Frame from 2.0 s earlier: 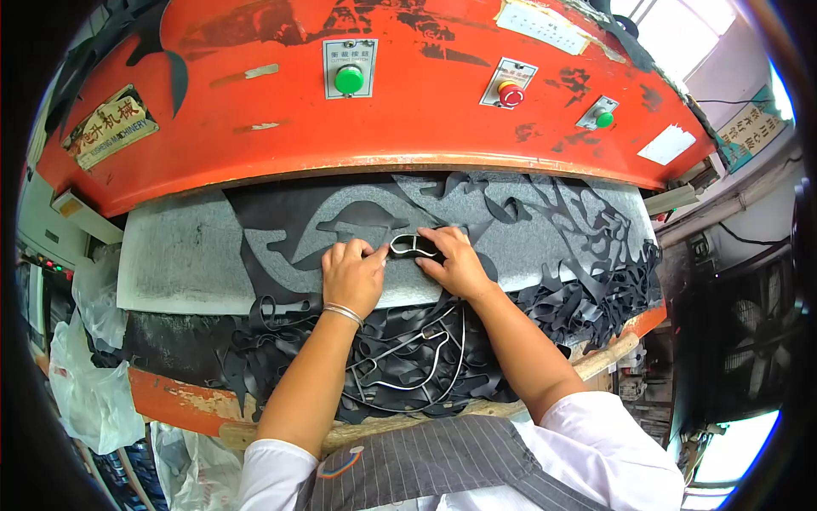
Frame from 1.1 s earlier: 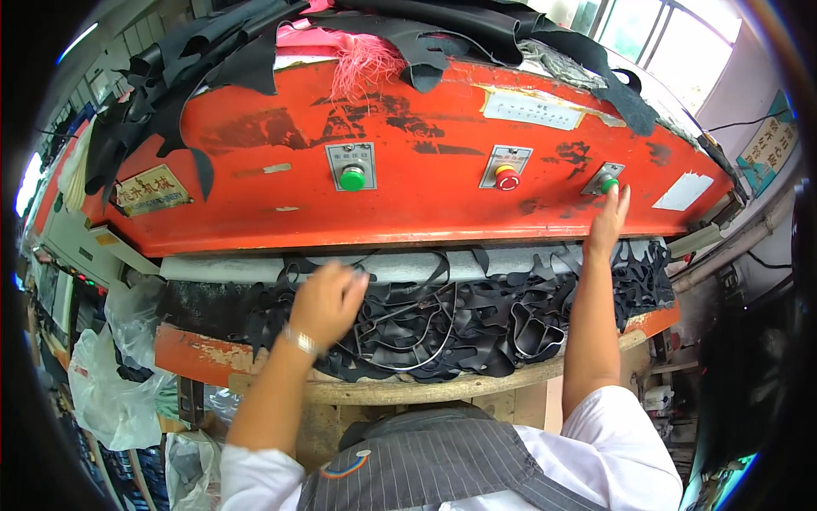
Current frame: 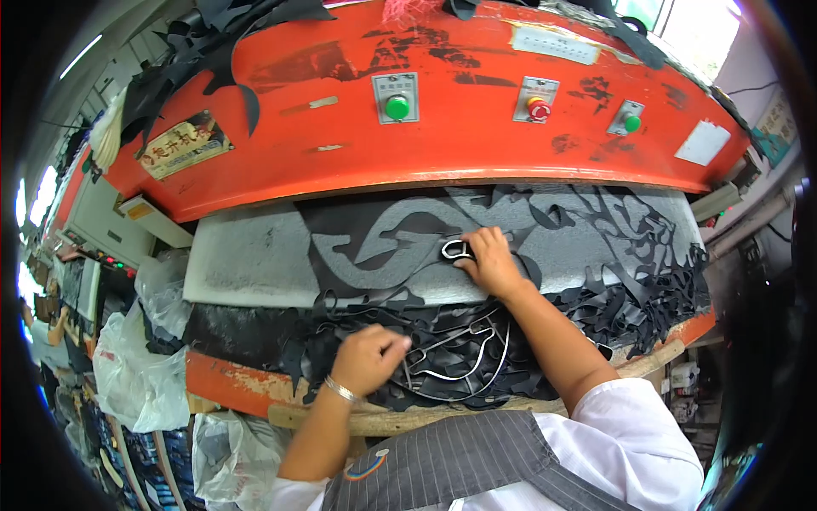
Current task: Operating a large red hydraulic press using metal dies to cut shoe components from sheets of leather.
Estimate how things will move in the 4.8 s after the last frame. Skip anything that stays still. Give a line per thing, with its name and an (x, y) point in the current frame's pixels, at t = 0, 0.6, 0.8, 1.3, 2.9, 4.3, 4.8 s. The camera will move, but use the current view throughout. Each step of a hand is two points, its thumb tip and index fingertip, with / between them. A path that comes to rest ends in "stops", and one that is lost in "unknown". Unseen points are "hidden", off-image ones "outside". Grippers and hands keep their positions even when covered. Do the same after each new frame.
small oval metal cutting die: (458, 249) hidden hidden hidden (606, 213) (594, 227) hidden
black leather sheet: (415, 236) (445, 221) (451, 210) (438, 217) (491, 205) (479, 278) (479, 278)
left hand: (407, 343)/(401, 344) (389, 291)/(374, 295) (377, 311)/(362, 317) (350, 336)/(332, 347) (371, 338)/(359, 317) (371, 341)/(360, 320) (310, 257)/(314, 253)
right hand: (457, 264)/(463, 239) (528, 315)/(529, 292) (574, 203)/(583, 197) (575, 197)/(590, 191) (603, 219)/(605, 203) (605, 247)/(617, 216) (615, 193)/(622, 177)

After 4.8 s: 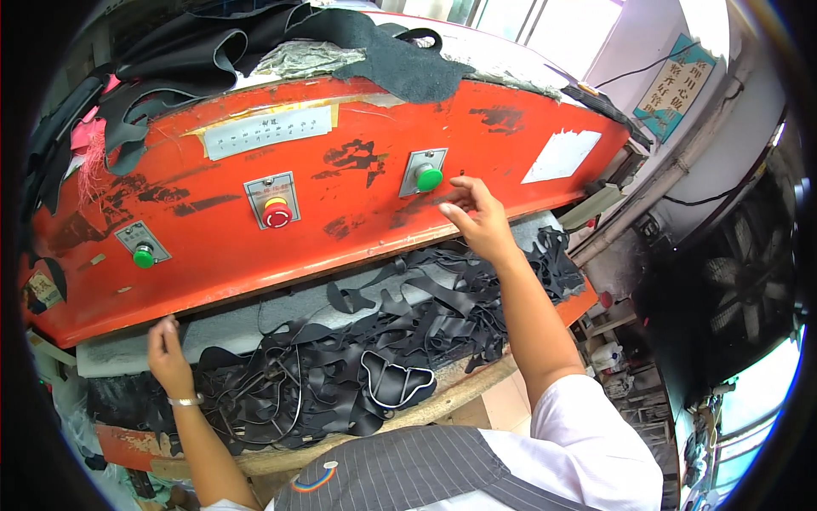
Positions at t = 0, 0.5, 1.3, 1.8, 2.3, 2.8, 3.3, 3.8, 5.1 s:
small oval metal cutting die: hidden hidden hidden (470, 229) (455, 242) (501, 269) (489, 367) hidden hidden
large crescent-shaped metal cutting die: (262, 400) (262, 400) (262, 400) (262, 400) (262, 400) (262, 400) (262, 400) (262, 400) (270, 419)
black leather sheet: (306, 326) (306, 326) (306, 326) (306, 326) (292, 260) (303, 264) (261, 272) stops
sliding press table with grey cutting board: (345, 345) (345, 345) (332, 335) (332, 333) (331, 354) stops
left hand: (165, 325)/(170, 321) (257, 375)/(253, 387) (335, 425)/(325, 422) (356, 435)/(346, 432) (219, 364)/(200, 360) (233, 397)/(223, 415) (308, 329)/(298, 305) (226, 343)/(211, 317) (216, 352)/(204, 334)
right hand: (443, 207)/(451, 188) (474, 235)/(480, 228) (442, 251)/(449, 254) (464, 237)/(476, 217) (449, 250)/(463, 237) (495, 280)/(509, 266) (497, 381)/(489, 354) (369, 340)/(375, 302) (356, 445)/(353, 439)

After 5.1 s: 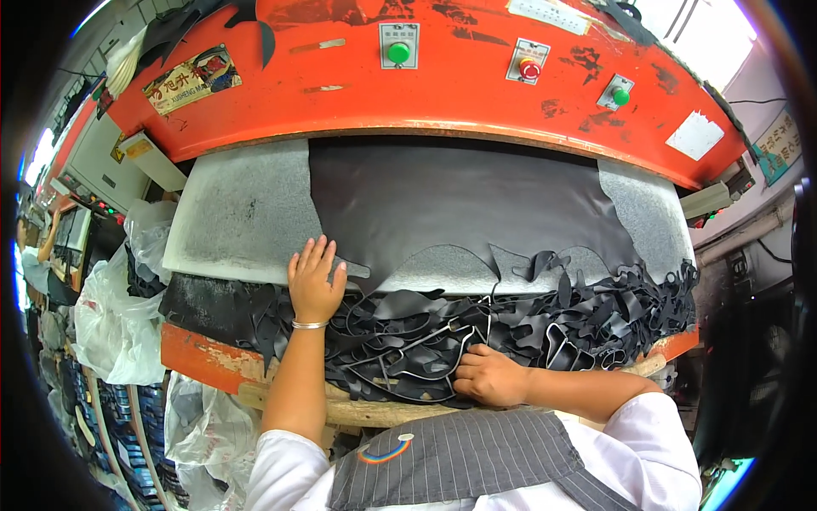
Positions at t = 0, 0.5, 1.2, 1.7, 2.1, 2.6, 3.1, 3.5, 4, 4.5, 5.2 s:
large crescent-shaped metal cutting die: (419, 358) (383, 220) (387, 224) (388, 229) (377, 236) (377, 236) (377, 236) (377, 236) (388, 242) (407, 185) (427, 207)
left hand: (341, 267)/(331, 244) (364, 269)/(349, 241) (336, 237)/(320, 204) (331, 243)/(317, 206) (309, 240)/(299, 216) (438, 202)/(410, 217) (391, 372)/(384, 369) (395, 374)/(379, 383) (363, 274)/(341, 248) (354, 264)/(340, 241) (350, 239)/(344, 227)
right hand: (464, 394)/(464, 388) (443, 280)/(444, 260) (431, 265)/(442, 240) (432, 276)/(444, 254) (431, 276)/(453, 222) (704, 189)/(720, 198) (458, 384)/(456, 362) (481, 393)/(470, 380) (351, 249)/(353, 241) (435, 147)/(423, 131) (471, 203)/(475, 194)

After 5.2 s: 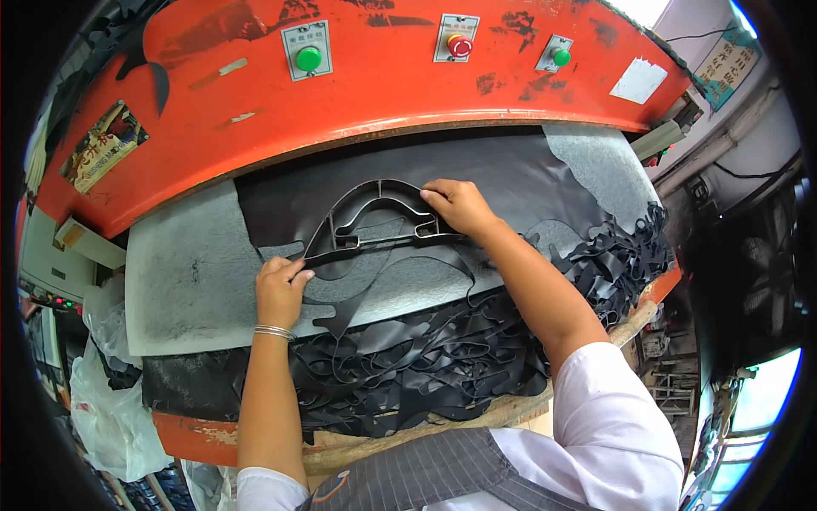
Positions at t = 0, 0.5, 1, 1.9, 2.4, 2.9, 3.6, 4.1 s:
large crescent-shaped metal cutting die: (380, 222) (383, 226) (384, 224) hidden hidden (386, 222) (390, 229) (477, 309)
sliding press table with grey cutting board: (408, 313) (408, 313) (408, 313) (408, 313) (422, 298) (437, 303) stops
left hand: (310, 275)/(301, 264) (295, 281)/(290, 277) (302, 282)/(293, 277) (366, 293)/(342, 313) (383, 391)/(375, 385) (338, 287)/(332, 281) (334, 223)/(330, 215) (443, 404)/(457, 418)
right hand: (426, 201)/(428, 190) (461, 258)/(452, 218) (466, 257)/(459, 220) (618, 173)/(639, 154) (449, 386)/(446, 370) (464, 293)/(466, 266) (461, 394)/(451, 351) (516, 334)/(454, 283)

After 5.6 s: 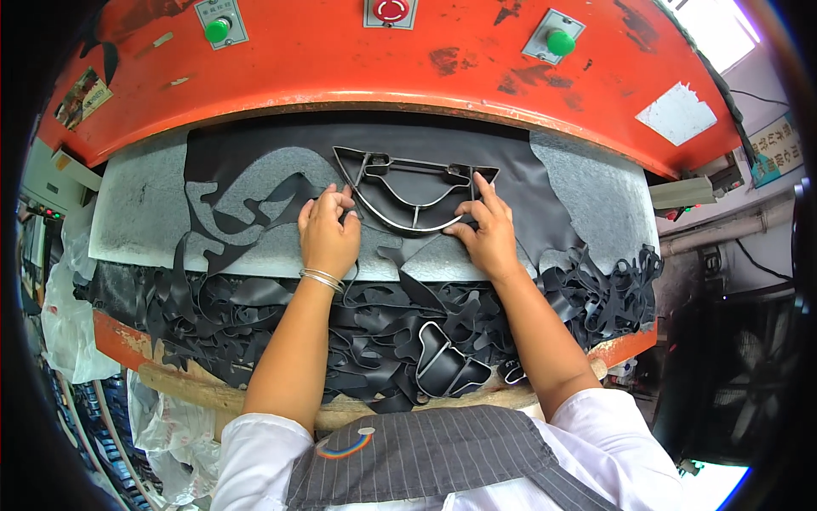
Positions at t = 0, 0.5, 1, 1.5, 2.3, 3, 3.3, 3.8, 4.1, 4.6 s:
large crescent-shaped metal cutting die: (415, 189) (424, 187) hidden hidden (409, 187) (455, 164) (443, 170) (451, 168) (452, 172) (457, 172)
sliding press table with grey cutting board: (377, 284) (377, 284) (377, 284) (381, 286) (406, 273) stops
left hand: (349, 214)/(345, 203) (360, 213)/(356, 201) (192, 146)/(193, 165) (366, 368)/(361, 364) (398, 259)/(394, 244) (369, 219)/(360, 191) (360, 193)/(358, 176) (350, 193)/(344, 182) (354, 197)/(350, 185) (366, 189)/(361, 178)
right hand: (448, 231)/(459, 210) (454, 235)/(472, 201) (618, 130)/(670, 143) (485, 373)/(497, 350) (373, 207)/(366, 198) (502, 145)/(506, 145) (482, 160)/(485, 162) (496, 216)/(510, 170) (499, 221)/(515, 177) (501, 214)/(516, 171)

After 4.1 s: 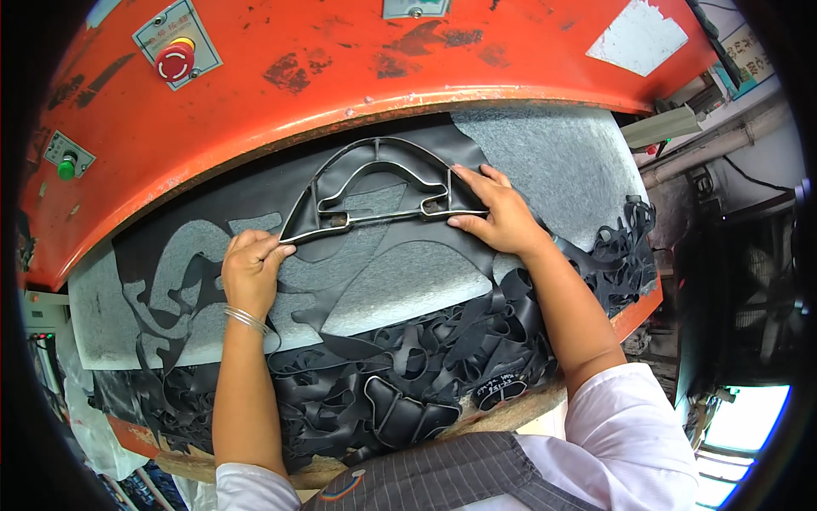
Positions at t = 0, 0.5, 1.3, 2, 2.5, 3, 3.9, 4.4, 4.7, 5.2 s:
large crescent-shaped metal cutting die: (380, 192) (389, 187) hidden hidden (313, 171) (489, 146) (362, 425) (417, 463) (421, 475) hidden
sliding press table with grey cutting board: (370, 332) (370, 332) (370, 332) (484, 198) (304, 366) stops
stack of cut black leather pieces: hidden hidden hidden hidden hidden hidden (353, 426) (409, 459) (418, 472) (426, 506)
left hand: (290, 250)/(282, 239) (301, 236)/(293, 225) (210, 349)/(209, 368) (267, 315)/(256, 314) (226, 192)/(230, 171) (248, 200)/(259, 174) (366, 412)/(320, 409) (434, 457)/(419, 439) (439, 484)/(431, 470) (428, 510)/(423, 509)
right hand: (454, 225)/(459, 168) (455, 215)/(461, 160) (445, 302)/(460, 287) (369, 300)/(372, 289) (358, 210)/(358, 132) (492, 196)/(537, 150) (415, 440)/(379, 410) (464, 453)/(431, 447) (455, 454)/(427, 446) (384, 295)/(358, 265)

